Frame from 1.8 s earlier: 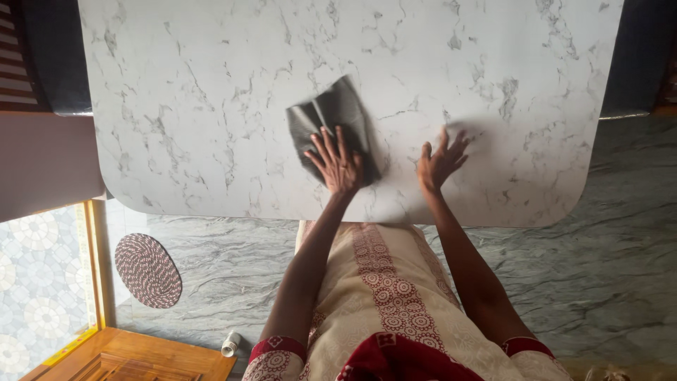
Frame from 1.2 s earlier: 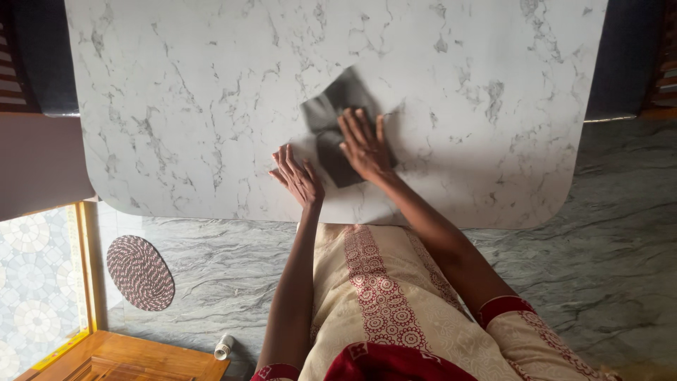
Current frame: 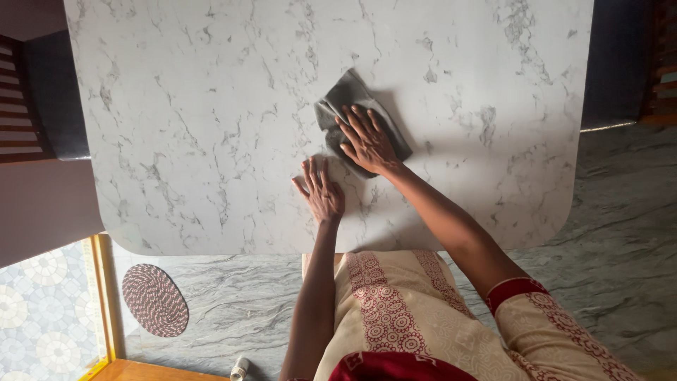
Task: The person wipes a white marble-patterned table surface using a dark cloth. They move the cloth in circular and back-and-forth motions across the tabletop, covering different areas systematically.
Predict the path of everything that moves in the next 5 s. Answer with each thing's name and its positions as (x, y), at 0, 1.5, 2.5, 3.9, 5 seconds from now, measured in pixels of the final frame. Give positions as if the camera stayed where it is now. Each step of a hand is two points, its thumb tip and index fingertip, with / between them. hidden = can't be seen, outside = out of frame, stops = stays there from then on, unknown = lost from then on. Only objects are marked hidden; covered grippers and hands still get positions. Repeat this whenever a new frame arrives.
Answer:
dark grey cleaning cloth: (360, 124) (534, 109) (485, 104) (519, 155) (394, 170)
left hand: (330, 185)/(323, 158) (327, 182)/(319, 156) (331, 184)/(324, 157) (328, 188)/(323, 163) (335, 202)/(331, 167)
right hand: (341, 145)/(339, 116) (516, 102)/(553, 89) (460, 100)/(485, 79) (502, 159)/(526, 136) (370, 189)/(377, 162)

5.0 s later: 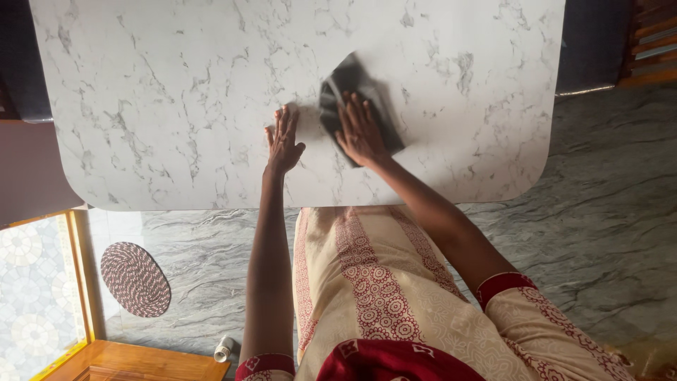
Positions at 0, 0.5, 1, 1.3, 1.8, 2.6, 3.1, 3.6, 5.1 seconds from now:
dark grey cleaning cloth: (359, 110) (404, 120) (509, 145) (456, 154) (327, 161) (331, 158) (222, 151) (155, 157) (113, 154)
left hand: (302, 147)/(296, 110) (313, 168)/(293, 108) (316, 168)/(293, 109) (316, 163)/(300, 123) (288, 161)/(283, 144) (346, 172)/(346, 144) (234, 162)/(227, 135) (179, 159)/(149, 141) (135, 164)/(105, 137)
right hand: (335, 131)/(342, 102) (386, 138)/(397, 107) (490, 149)/(517, 130) (432, 164)/(455, 140) (304, 181)/(313, 151) (372, 150)/(386, 133) (369, 150)/(383, 133) (363, 149)/(377, 132) (312, 142)/(323, 117)

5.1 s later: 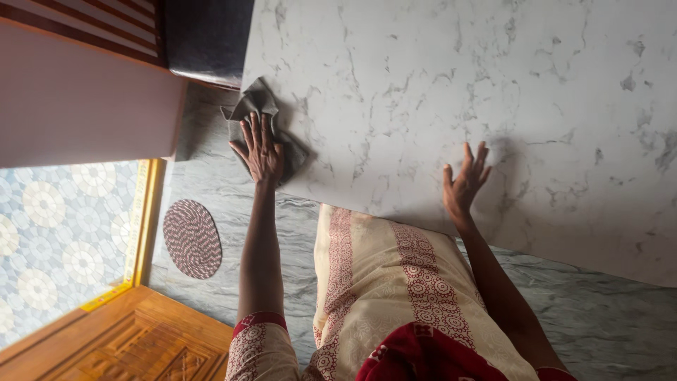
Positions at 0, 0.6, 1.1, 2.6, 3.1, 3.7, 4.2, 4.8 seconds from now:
dark grey cleaning cloth: (263, 131) (289, 51) (311, 60) outside outside outside outside (381, 27)
left hand: (277, 146)/(263, 115) (300, 68)/(294, 29) (325, 76)/(316, 40) outside outside outside outside (394, 43)/(389, 7)
right hand: (446, 166)/(469, 145) (442, 160)/(464, 144) (449, 148)/(472, 132) (412, 30)/outside (411, 28)/outside (412, 34)/outside (412, 41)/(432, 7) (405, 55)/(428, 26)

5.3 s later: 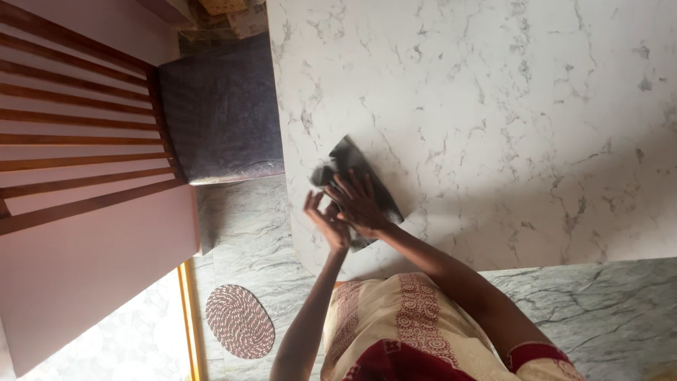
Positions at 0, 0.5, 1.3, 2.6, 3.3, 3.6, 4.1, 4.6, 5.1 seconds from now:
dark grey cleaning cloth: (355, 192) (330, 141) (593, 67) (330, 10) outside (557, 15) outside outside outside
left hand: (339, 205)/(321, 193) (309, 166)/(306, 156) (334, 91)/(318, 82) (327, 83)/(302, 74) (328, 79)/(306, 73) (330, 79)/(308, 74) (338, 81)/(315, 74) (346, 84)/(325, 74) (342, 88)/(318, 74)
right hand: (333, 216)/(329, 183) (307, 164)/(299, 136) (579, 46)/(607, 35) (312, 36)/(296, 5) outside (542, 1)/outside outside outside outside

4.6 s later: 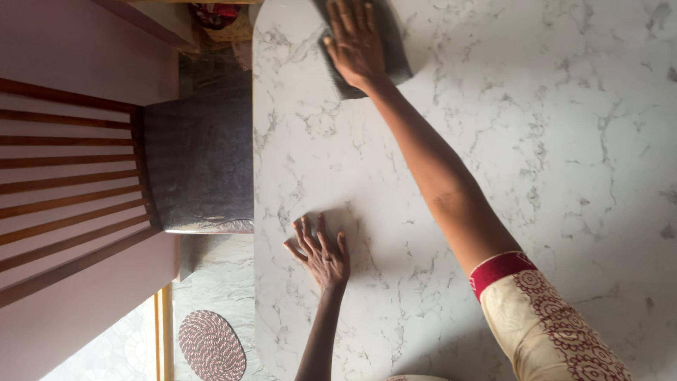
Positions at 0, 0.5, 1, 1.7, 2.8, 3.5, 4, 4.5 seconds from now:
dark grey cleaning cloth: (362, 42) (301, 85) (303, 220) (323, 358) (452, 362) (413, 366) (552, 360) (659, 356)
left hand: (341, 232)/(319, 215) (336, 233)/(312, 215) (318, 261)/(290, 241) outside/(262, 358) (296, 369)/(276, 351) (290, 360)/(271, 345) (408, 336)/(393, 314) (439, 329)/(416, 291)
right hand: (325, 36)/outside (279, 111)/(265, 80) (294, 257)/(273, 234) outside/(290, 366) (430, 352)/(444, 343) (391, 371)/(401, 349) (529, 357)/(553, 340) (639, 347)/(676, 338)

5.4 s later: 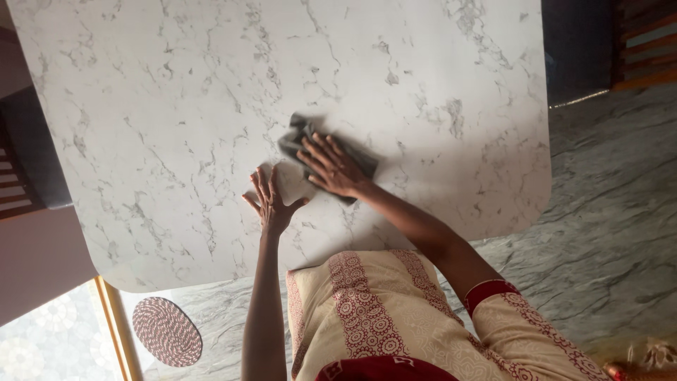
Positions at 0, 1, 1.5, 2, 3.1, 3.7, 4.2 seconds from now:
dark grey cleaning cloth: (327, 158) (452, 75) (498, 160) (500, 64) outside (267, 6) outside
left hand: (311, 204)/(273, 167) (309, 196)/(271, 160) (323, 152)/(298, 126) (352, 101)/(333, 64) (355, 88)/(343, 56) (359, 90)/(347, 60) (359, 91)/(348, 62)
right hand: (307, 176)/(299, 149) (439, 74)/(455, 48) (481, 162)/(506, 145) (485, 65)/(508, 44) outside (260, 24)/outside outside

